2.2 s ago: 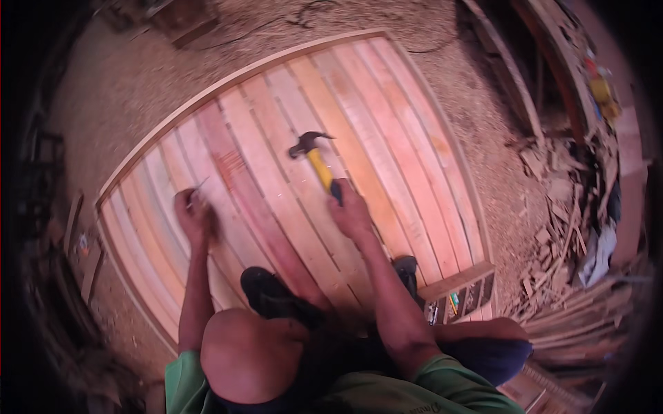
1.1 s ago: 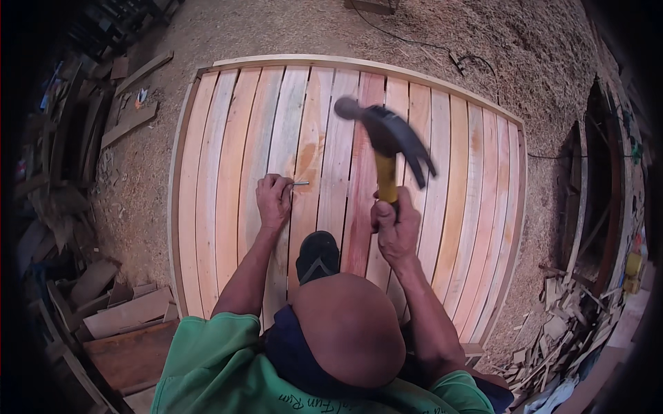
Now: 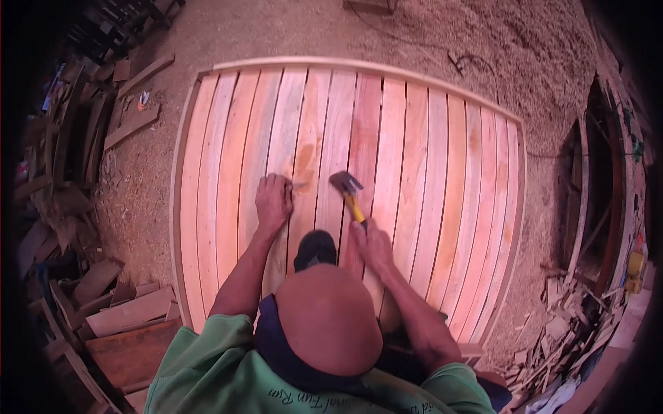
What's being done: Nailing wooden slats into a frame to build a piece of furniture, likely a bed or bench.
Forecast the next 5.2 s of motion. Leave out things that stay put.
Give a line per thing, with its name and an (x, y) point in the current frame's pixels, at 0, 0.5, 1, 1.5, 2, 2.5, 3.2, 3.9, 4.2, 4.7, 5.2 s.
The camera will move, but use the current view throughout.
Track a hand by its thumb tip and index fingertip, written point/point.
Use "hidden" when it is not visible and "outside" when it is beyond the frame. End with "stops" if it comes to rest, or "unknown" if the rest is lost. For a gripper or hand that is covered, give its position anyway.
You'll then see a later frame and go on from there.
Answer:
claw hammer with yellow and black handle: (353, 205) (414, 180) (356, 216) (412, 206) (601, 278) (418, 216) (612, 323) (469, 228) (411, 227) (593, 295) (423, 229)
thin metal nail punch: (296, 185) (320, 186) (320, 187) (341, 187) (351, 187) (355, 187) (376, 187) (372, 183) (393, 182) (399, 191) (401, 184)
left hand: (289, 184)/(288, 181) (312, 187)/(312, 184) (315, 187)/(313, 185) (332, 189)/(331, 186) (343, 187)/(343, 185) (346, 188)/(347, 186) (368, 187)/(369, 184) (364, 183)/(364, 180) (385, 183)/(385, 180) (391, 189)/(392, 186) (394, 183)/(394, 180)
right hand: (356, 224)/(365, 226) (408, 206)/(402, 218) (360, 232)/(370, 233) (406, 226)/(406, 238) (588, 327)/(575, 232) (414, 233)/(411, 242) (599, 373)/(607, 290) (448, 239)/(436, 246) (405, 241)/(409, 250) (586, 320)/(576, 261) (411, 247)/(408, 255)

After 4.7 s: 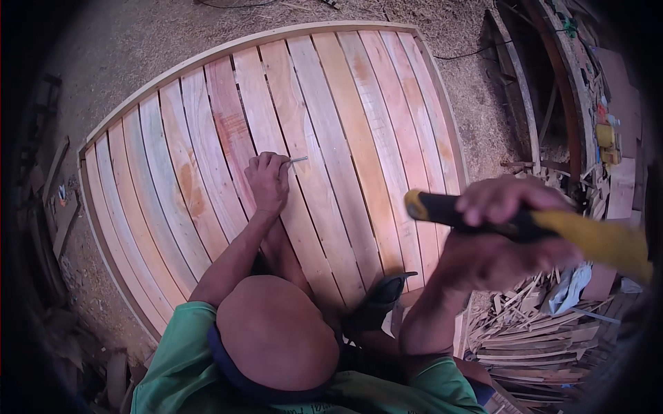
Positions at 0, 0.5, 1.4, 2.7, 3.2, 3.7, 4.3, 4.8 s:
claw hammer with yellow and black handle: (575, 233) (341, 187) (567, 256) (597, 265) (384, 197) (518, 202) (392, 176) (403, 176)
thin metal nail punch: (296, 160) (294, 153) (320, 150) (342, 141) (347, 143) (369, 134) (366, 136) (374, 116)
left hand: (287, 164)/(286, 160) (286, 157)/(285, 154) (311, 153)/(310, 150) (334, 141)/(334, 138) (339, 144)/(339, 141) (363, 133)/(361, 129) (360, 135)/(358, 131) (368, 110)/(371, 109)
right hand: (572, 271)/(533, 184) (335, 211)/(339, 219) (567, 307)/(553, 219) (595, 320)/(596, 231) (372, 214)/(369, 225) (496, 214)/(469, 208) (382, 189)/(377, 201) (396, 193)/(389, 203)

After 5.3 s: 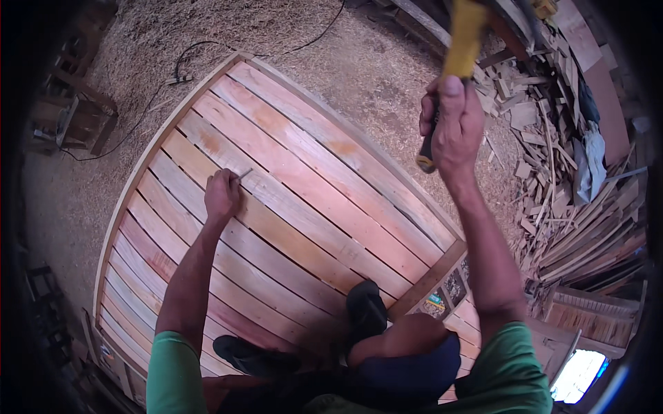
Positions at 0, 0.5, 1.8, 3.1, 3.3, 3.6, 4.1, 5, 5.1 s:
claw hammer with yellow and black handle: (463, 47) (336, 158) (356, 151) (361, 164) (362, 176) (366, 164) (497, 153) (363, 178) (365, 176)
thin metal nail punch: (243, 175) (254, 164) (313, 136) (300, 152) (296, 153) (310, 131) (312, 133) (281, 166) (281, 168)
left hand: (236, 182)/(234, 181) (248, 170)/(248, 172) (306, 140)/(305, 136) (292, 157)/(291, 152) (290, 158)/(288, 155) (303, 135)/(301, 132) (305, 137)/(304, 134) (273, 170)/(272, 168) (274, 173)/(272, 171)
right hand: (452, 76)/(431, 91) (340, 177)/(349, 182) (357, 174)/(365, 178) (357, 183)/(363, 191) (364, 197)/(370, 204) (368, 188)/(374, 197) (490, 170)/(455, 135) (364, 202)/(369, 208) (365, 201)/(368, 208)

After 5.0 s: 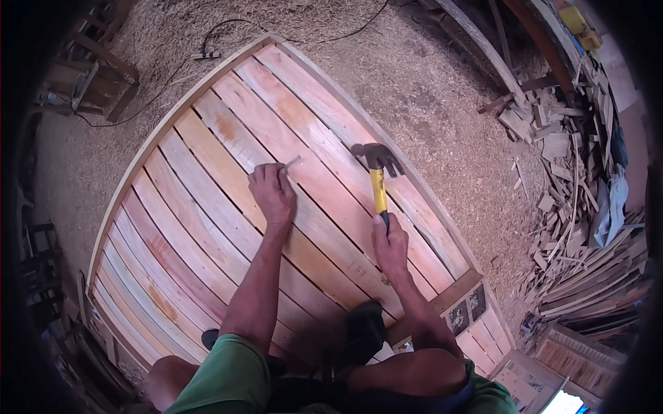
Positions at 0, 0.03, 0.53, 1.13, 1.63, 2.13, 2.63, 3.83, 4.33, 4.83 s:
claw hammer with yellow and black handle: (378, 189) (380, 188) (559, 241) (363, 183) (485, 225) (358, 207) (353, 205) (354, 214) (372, 195) (368, 169)
thin metal nail punch: (291, 164) (291, 166) (291, 169) (294, 164) (294, 166) (299, 190) (269, 190) (168, 213) (121, 290) (153, 360)
left hand: (282, 167)/(281, 165) (282, 170)/(281, 168) (284, 174)/(283, 171) (285, 171)/(285, 166) (288, 173)/(289, 168) (291, 196)/(290, 194) (264, 197)/(262, 195) (156, 231)/(161, 204) (111, 300)/(113, 293) (153, 365)/(152, 362)
right hand: (375, 216)/(379, 223) (376, 216)/(379, 223) (540, 273)/(487, 199) (366, 215)/(368, 227) (427, 229)/(401, 202) (358, 231)/(366, 236) (357, 230)/(364, 238) (352, 237)/(363, 233) (367, 221)/(375, 215) (382, 190)/(392, 193)

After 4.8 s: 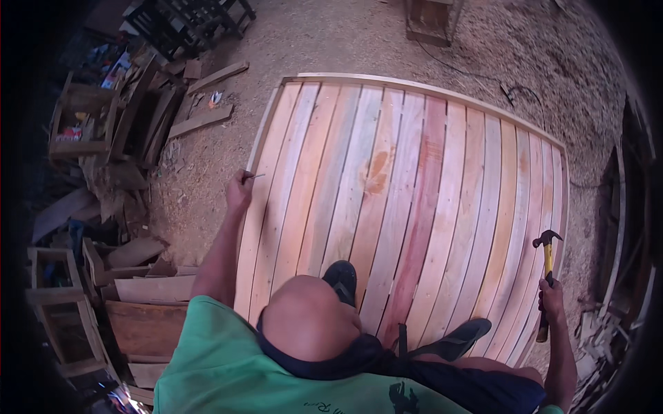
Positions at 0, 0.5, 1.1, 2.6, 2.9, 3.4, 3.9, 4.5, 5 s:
claw hammer with yellow and black handle: (548, 261) (423, 176) (352, 164) (379, 217) (375, 199) (378, 149) (382, 222) (433, 126) (360, 204)
thin metal nail punch: (256, 176) (274, 180) (288, 174) (289, 175) (306, 177) (306, 179) (310, 179) (328, 179) (328, 180)
left hand: (250, 178)/(252, 176) (270, 184)/(270, 182) (283, 179)/(282, 174) (287, 181)/(285, 179) (301, 179)/(300, 177) (302, 181)/(302, 178) (304, 185)/(303, 182) (322, 182)/(321, 179) (323, 182)/(322, 179)
right hand: (543, 276)/(544, 283) (432, 205)/(438, 212) (350, 187)/(360, 200) (378, 228)/(389, 238) (377, 216)/(386, 229) (372, 182)/(333, 150) (381, 234)/(391, 242) (416, 155)/(393, 160) (369, 220)/(378, 228)

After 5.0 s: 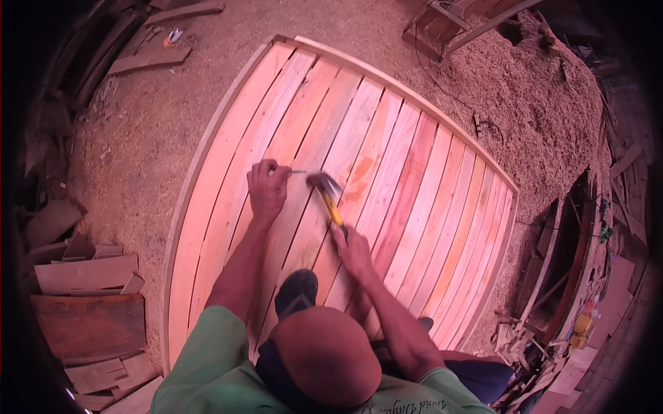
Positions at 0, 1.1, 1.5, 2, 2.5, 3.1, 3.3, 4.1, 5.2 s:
claw hammer with yellow and black handle: (333, 209) (589, 285) (365, 222) (443, 218) (417, 214) (408, 207) (417, 201) (404, 136) (317, 72)
thin metal nail punch: (296, 172) (319, 179) (321, 178) (319, 163) (295, 161) (302, 118) (303, 119) (270, 81) (278, 79)
left hand: (290, 174)/(290, 169) (312, 179)/(313, 175) (314, 179)/(314, 175) (308, 163)/(307, 161) (284, 160)/(287, 156) (291, 112)/(297, 110) (292, 115)/(294, 114) (262, 86)/(261, 84) (274, 88)/(274, 82)
right hand: (344, 230)/(346, 237) (581, 344)/(569, 252) (365, 240)/(361, 252) (427, 223)/(410, 234) (406, 216)/(395, 227) (400, 209)/(388, 213) (408, 201)/(396, 206) (395, 154)/(395, 161) (325, 78)/(329, 88)

